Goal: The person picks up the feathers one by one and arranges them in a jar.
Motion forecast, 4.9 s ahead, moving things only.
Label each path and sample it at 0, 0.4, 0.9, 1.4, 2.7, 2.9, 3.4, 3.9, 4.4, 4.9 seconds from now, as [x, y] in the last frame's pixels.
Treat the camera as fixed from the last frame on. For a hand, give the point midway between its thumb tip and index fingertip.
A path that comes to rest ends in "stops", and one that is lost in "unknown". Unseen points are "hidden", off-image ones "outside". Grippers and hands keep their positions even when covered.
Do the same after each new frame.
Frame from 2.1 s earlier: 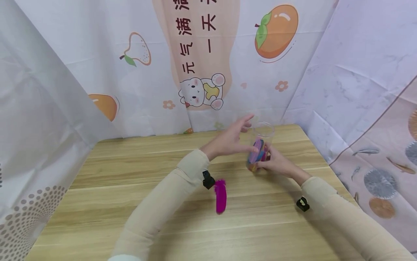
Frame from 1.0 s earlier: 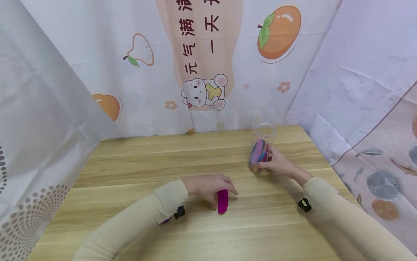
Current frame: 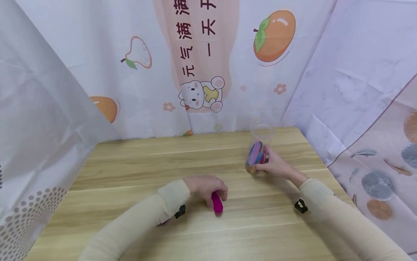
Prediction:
magenta feather: [216, 199] [213, 205] [212, 204] [210, 204] [210, 205] [210, 205] [210, 205] [212, 200] [218, 187] [223, 184]
left hand: [217, 207] [214, 210] [213, 210] [214, 209] [213, 211] [213, 210] [214, 211] [217, 204] [225, 190] [230, 184]

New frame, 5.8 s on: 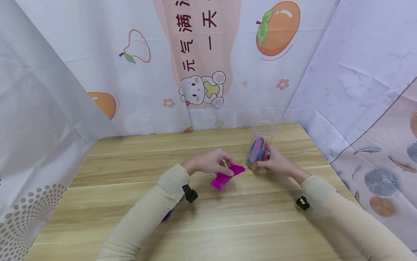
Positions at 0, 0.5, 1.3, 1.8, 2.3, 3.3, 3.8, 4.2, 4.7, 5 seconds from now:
magenta feather: [227, 175] [229, 172] [232, 163] [236, 155] [243, 151] [252, 143] [255, 140] [255, 140] [255, 139] [257, 135]
left hand: [234, 174] [235, 172] [239, 161] [243, 152] [248, 145] [256, 136] [258, 131] [259, 131] [259, 128] [260, 125]

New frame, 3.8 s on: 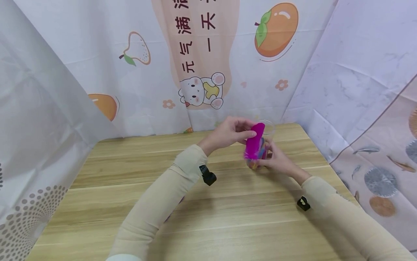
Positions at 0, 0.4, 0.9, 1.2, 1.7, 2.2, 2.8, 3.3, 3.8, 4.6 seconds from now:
magenta feather: [254, 141] [254, 140] [254, 139] [255, 136] [256, 130] [255, 123] [262, 115] [264, 121] [264, 123] [263, 126]
left hand: [257, 132] [257, 131] [258, 129] [259, 126] [259, 122] [261, 114] [267, 108] [269, 114] [269, 116] [270, 119]

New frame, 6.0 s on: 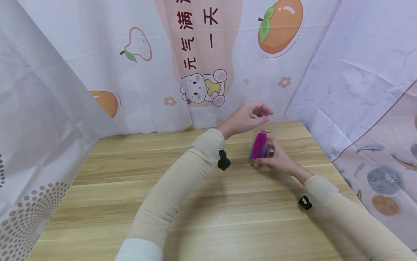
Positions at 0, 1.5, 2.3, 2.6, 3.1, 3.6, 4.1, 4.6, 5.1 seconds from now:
left hand: [270, 117] [240, 151] [180, 192] [171, 204] [168, 205] [170, 207] [167, 213] stops

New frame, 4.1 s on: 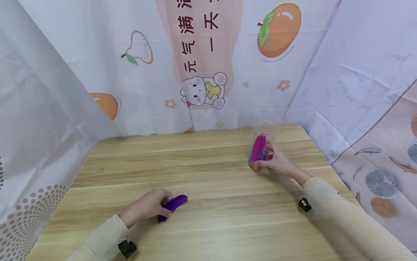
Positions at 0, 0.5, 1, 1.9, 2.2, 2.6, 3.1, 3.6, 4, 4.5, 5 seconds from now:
purple feather: [172, 206] [172, 206] [172, 207] [174, 198] [179, 196] [183, 194] [188, 186] [195, 176] [199, 174] [213, 167] [224, 160]
left hand: [168, 215] [169, 215] [170, 216] [174, 203] [178, 200] [183, 197] [189, 188] [196, 179] [201, 176] [213, 167] [224, 160]

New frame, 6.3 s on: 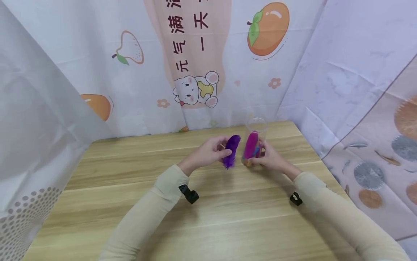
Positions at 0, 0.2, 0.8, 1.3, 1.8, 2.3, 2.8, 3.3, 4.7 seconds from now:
purple feather: [231, 151] [231, 150] [235, 149] [242, 147] [247, 143] [249, 139] [247, 134] [248, 134] [254, 125]
left hand: [232, 149] [233, 148] [237, 146] [245, 143] [250, 139] [250, 138] [249, 130] [250, 132] [256, 123]

